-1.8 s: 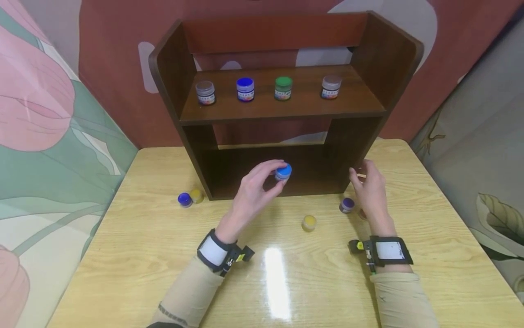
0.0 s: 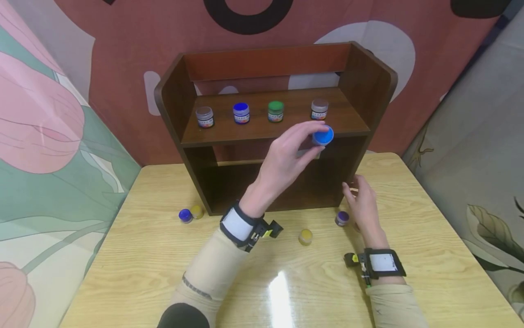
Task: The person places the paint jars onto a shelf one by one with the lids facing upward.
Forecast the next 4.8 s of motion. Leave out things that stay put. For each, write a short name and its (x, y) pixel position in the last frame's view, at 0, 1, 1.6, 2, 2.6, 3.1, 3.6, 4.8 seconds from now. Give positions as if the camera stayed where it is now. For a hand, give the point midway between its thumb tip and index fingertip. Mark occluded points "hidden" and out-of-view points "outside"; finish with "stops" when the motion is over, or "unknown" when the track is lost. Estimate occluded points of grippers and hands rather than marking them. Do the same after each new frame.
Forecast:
large paint jar with light blue lid: (323, 137) (342, 122) (347, 117) (353, 114) (355, 110) (359, 108) stops
left hand: (327, 139) (348, 123) (353, 118) (359, 116) (359, 114) (358, 108) stops

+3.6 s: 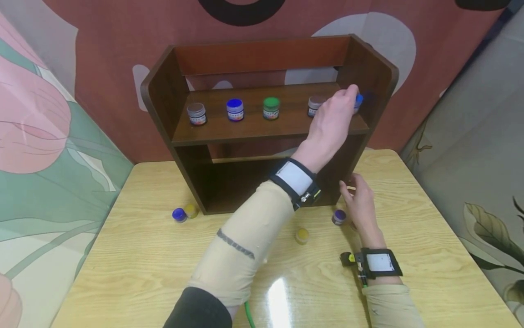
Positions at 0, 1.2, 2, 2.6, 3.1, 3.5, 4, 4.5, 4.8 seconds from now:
left hand: (356, 105) (357, 104) (340, 136) (277, 184) (232, 206) (196, 213) stops

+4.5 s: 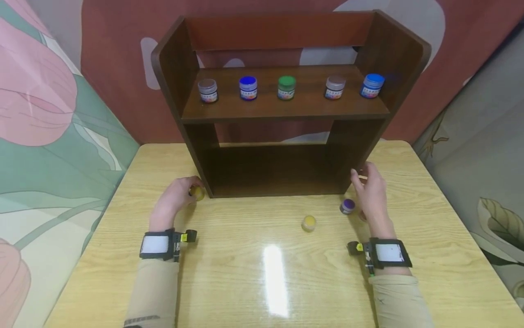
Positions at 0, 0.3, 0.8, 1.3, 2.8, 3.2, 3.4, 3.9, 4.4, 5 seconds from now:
small yellow paint jar: (198, 193) (199, 193) (221, 204) (236, 207) (237, 200) (237, 195) (238, 192) (234, 185) (232, 171) hidden
left hand: (201, 193) (202, 194) (227, 208) (243, 211) (243, 202) (244, 197) (245, 195) (239, 186) (235, 174) (231, 166)

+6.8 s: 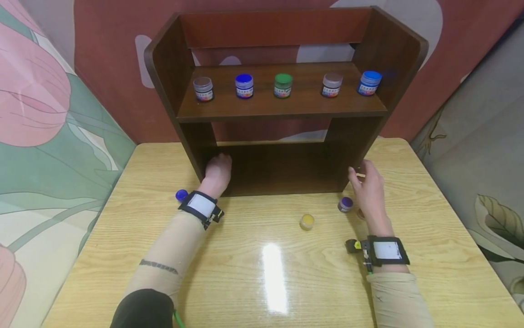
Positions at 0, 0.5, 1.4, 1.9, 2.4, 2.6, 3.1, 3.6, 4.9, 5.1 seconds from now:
small dark blue paint jar: (182, 196) (182, 196) (182, 196) (182, 196) (185, 196) (185, 197) (186, 196) (195, 202) (240, 202) (243, 205)
left hand: (227, 167) (231, 162) (211, 189) (188, 194) (189, 200) (190, 200) (194, 200) (205, 205) (245, 205) (248, 207)

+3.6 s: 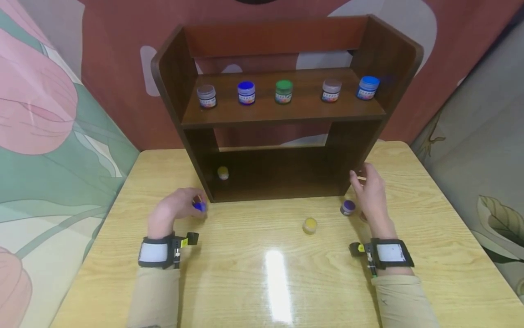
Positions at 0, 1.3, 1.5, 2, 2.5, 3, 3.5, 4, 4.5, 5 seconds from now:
small dark blue paint jar: (199, 207) (243, 206) (246, 209) (247, 212) (248, 212) (249, 211) (252, 205) (251, 200) (247, 193) (243, 185)
left hand: (208, 209) (248, 209) (251, 211) (253, 215) (252, 211) (254, 212) (257, 206) (256, 201) (252, 193) (248, 185)

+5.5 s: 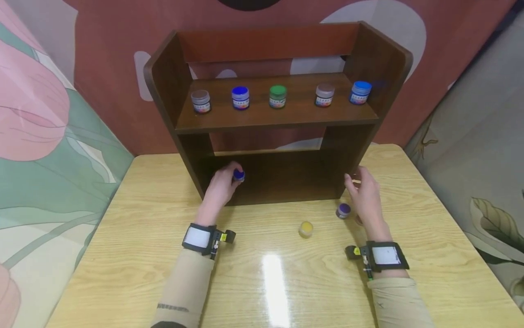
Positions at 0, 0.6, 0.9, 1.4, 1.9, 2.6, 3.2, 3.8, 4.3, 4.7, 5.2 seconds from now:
left hand: (243, 176) (245, 175) (246, 177) (245, 175) (246, 175) (246, 175) (244, 175) (244, 174) (239, 158) (213, 146) (183, 145)

